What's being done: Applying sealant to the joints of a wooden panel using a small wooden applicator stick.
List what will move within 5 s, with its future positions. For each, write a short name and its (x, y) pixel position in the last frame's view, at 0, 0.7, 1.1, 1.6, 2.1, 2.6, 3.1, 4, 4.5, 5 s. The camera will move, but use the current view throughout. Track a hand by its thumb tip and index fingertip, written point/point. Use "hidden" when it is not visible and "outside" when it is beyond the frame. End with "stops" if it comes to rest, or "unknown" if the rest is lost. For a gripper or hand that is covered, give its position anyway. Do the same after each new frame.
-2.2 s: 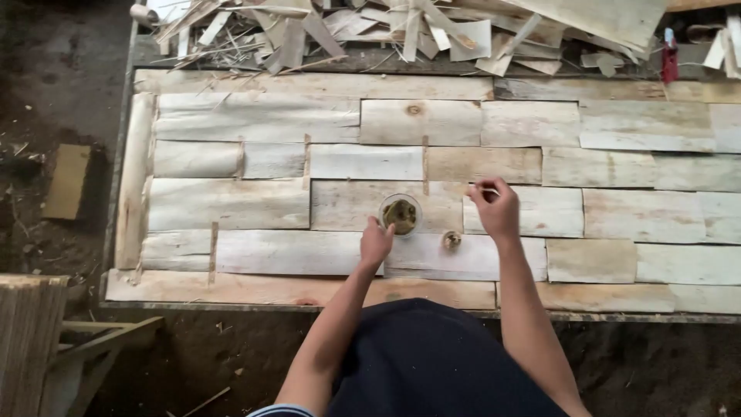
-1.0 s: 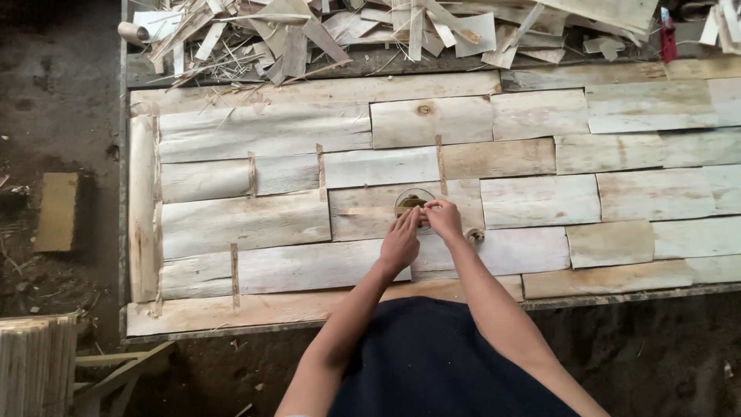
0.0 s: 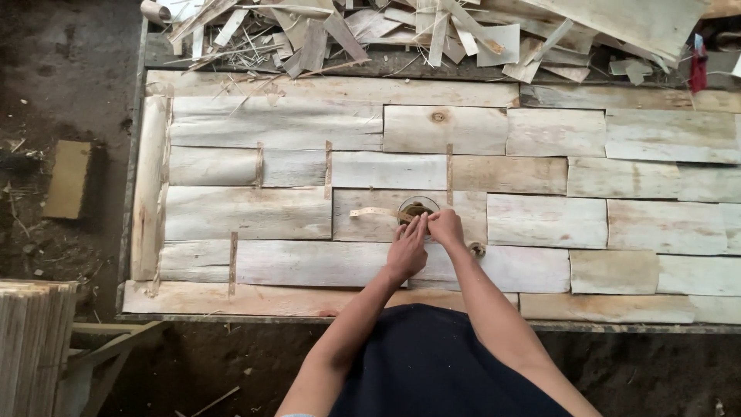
long strip of brown tape: (388, 213) (390, 212) (405, 217) (454, 210) (419, 232) (380, 250) (391, 240) (342, 226) (335, 213) (332, 214)
left hand: (421, 252)/(425, 217) (418, 250)/(419, 211) (417, 249)/(418, 209) (422, 254)/(426, 211) (395, 230)/(396, 210) (378, 234)/(379, 216) (381, 235)/(380, 219) (332, 269)/(314, 261) (335, 261)/(320, 263) (332, 260)/(320, 262)
right hand: (425, 217)/(425, 221) (432, 224)/(428, 226) (443, 225)/(442, 223) (484, 212)/(484, 208) (431, 223)/(432, 231) (393, 240)/(398, 247) (396, 248)/(401, 252) (351, 185)/(358, 182) (332, 175)/(336, 172) (330, 176)/(334, 172)

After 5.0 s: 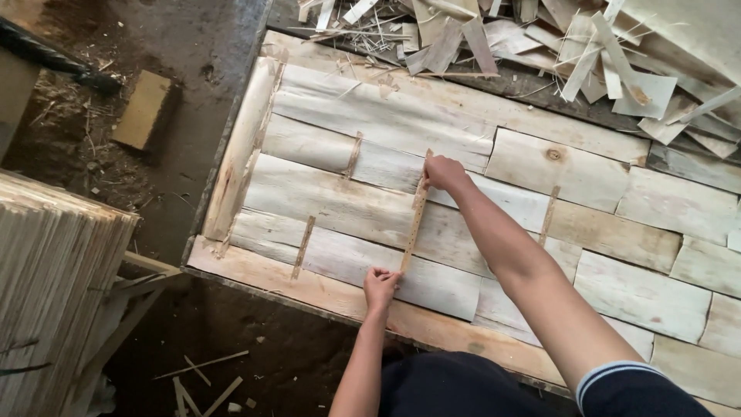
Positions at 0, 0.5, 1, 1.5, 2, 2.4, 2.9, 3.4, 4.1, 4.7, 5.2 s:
long strip of brown tape: (415, 227) (413, 227) (412, 228) (412, 227) (413, 228) (412, 232) (410, 237) stops
right hand: (423, 188)/(428, 184) (422, 186)/(425, 186) (419, 187)/(422, 187) (421, 189)/(424, 187) (438, 204)/(420, 195) (437, 214)/(417, 200) (430, 228)/(411, 210) (430, 233)/(414, 212) (429, 240)/(414, 223) (429, 249)/(411, 234) (425, 257)/(408, 242)

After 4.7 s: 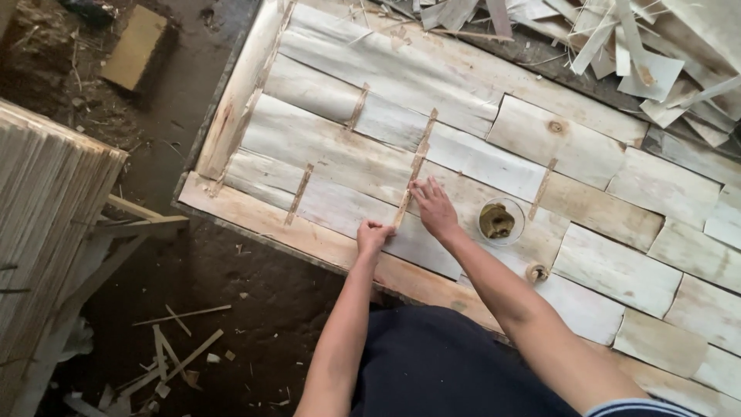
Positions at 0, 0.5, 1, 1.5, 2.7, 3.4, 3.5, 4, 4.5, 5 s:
left hand: (397, 230)/(385, 225) (397, 230)/(384, 225) (398, 231)/(383, 226) (399, 227)/(384, 224) (394, 241)/(397, 218) (392, 240)/(399, 222) (391, 241)/(400, 223) (391, 240)/(400, 223) (384, 246)/(398, 223) (383, 247)/(398, 224)
right hand: (425, 202)/(409, 186) (421, 209)/(405, 194) (404, 214)/(405, 199) (405, 221)/(400, 200) (404, 226)/(398, 206) (407, 230)/(395, 211) (405, 228)/(397, 206) (405, 232)/(398, 213) (406, 230)/(398, 210) (406, 180)/(420, 156)

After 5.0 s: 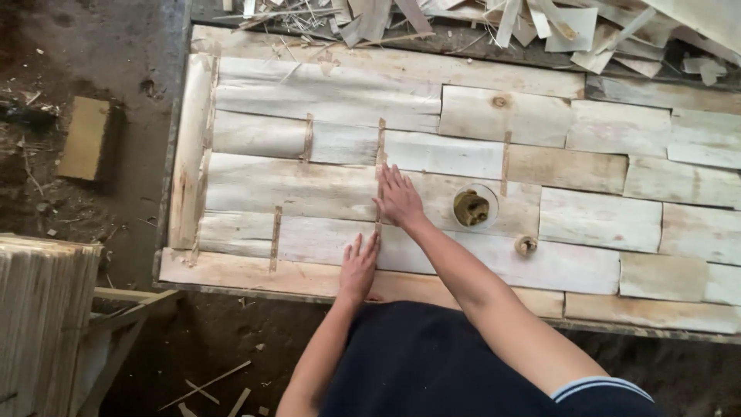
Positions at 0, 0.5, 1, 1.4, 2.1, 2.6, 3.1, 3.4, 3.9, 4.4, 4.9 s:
clear cup with brown sponge: (475, 207) (475, 207) (475, 207) (475, 207) (475, 207) (473, 204) (488, 203) (512, 201) stops
left hand: (372, 266)/(378, 240) (371, 260)/(379, 237) (370, 258)/(378, 236) (371, 259)/(379, 237) (372, 256)/(378, 236) (378, 267)/(380, 244) (420, 282)/(407, 286) (425, 279)/(425, 273) (436, 284)/(445, 270) (437, 278)/(445, 270) (481, 272)/(470, 258)
right hand: (372, 197)/(379, 171) (375, 194)/(376, 171) (374, 185)/(376, 165) (371, 182)/(377, 167) (394, 228)/(392, 212) (489, 210)/(494, 219) (510, 216)/(505, 215) (529, 227)/(525, 228) (522, 261)/(537, 238) (523, 263)/(534, 243) (517, 265)/(521, 240)

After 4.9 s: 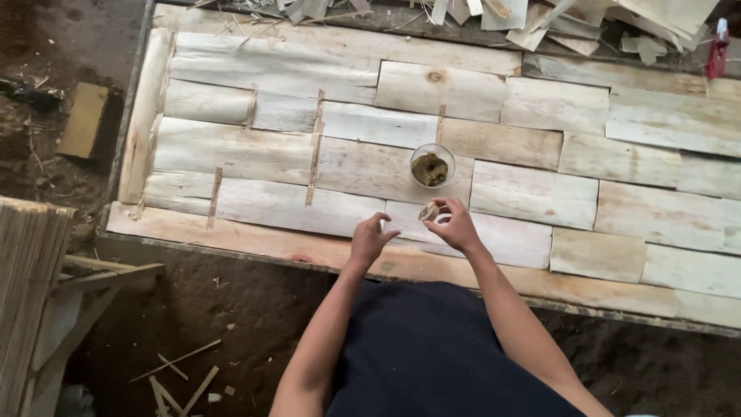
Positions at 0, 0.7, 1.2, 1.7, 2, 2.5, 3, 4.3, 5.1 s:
small roll of brown tape: (430, 213) (417, 213) (421, 210) (418, 217) (419, 219) (412, 222) (407, 225) (403, 215) (406, 219)
left hand: (400, 235)/(390, 221) (420, 228)/(416, 215) (429, 223)/(419, 216) (425, 234)/(422, 204) (423, 235)/(424, 205) (426, 221)/(419, 223) (419, 218)/(418, 227) (417, 217)/(414, 219) (419, 217)/(413, 225)
right hand: (424, 224)/(432, 201) (430, 204)/(423, 205) (424, 219)/(424, 201) (425, 225)/(429, 212) (425, 227)/(430, 221) (425, 220)/(427, 212) (438, 207)/(443, 201) (422, 219)/(417, 201) (420, 223)/(418, 215)

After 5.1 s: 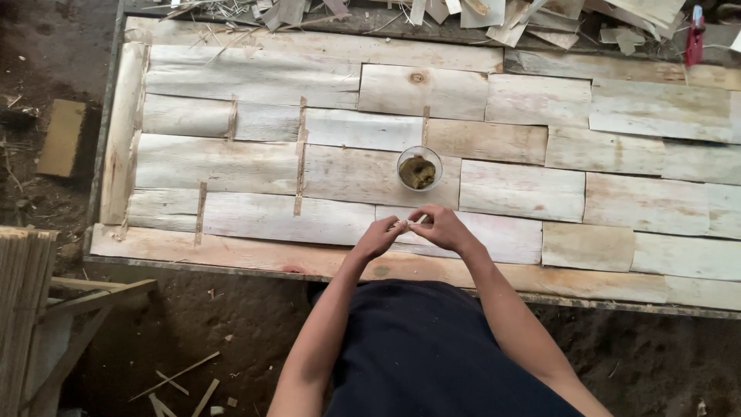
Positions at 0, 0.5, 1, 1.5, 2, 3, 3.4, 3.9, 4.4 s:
clear cup with brown sponge: (419, 169) (419, 169) (419, 169) (419, 169) (423, 183) (421, 189) stops
small roll of brown tape: (397, 227) (397, 224) (411, 221) (466, 215) (463, 216) hidden hidden hidden hidden
short strip of brown tape: (408, 224) (408, 223) (431, 210) (531, 203) (481, 174) (414, 185) (403, 180) (400, 182) (427, 199)
left hand: (410, 224)/(404, 231) (411, 222)/(402, 227) (418, 205)/(414, 221) (463, 218)/(455, 199) (402, 187)/(401, 178) (421, 223)/(428, 193) stops
right hand: (411, 231)/(409, 223) (407, 228)/(407, 223) (425, 212)/(425, 209) (542, 186)/(559, 183) (486, 168)/(493, 165) (424, 200)/(429, 197) (432, 200)/(424, 205) (427, 195)/(426, 203) (439, 202)/(438, 205)

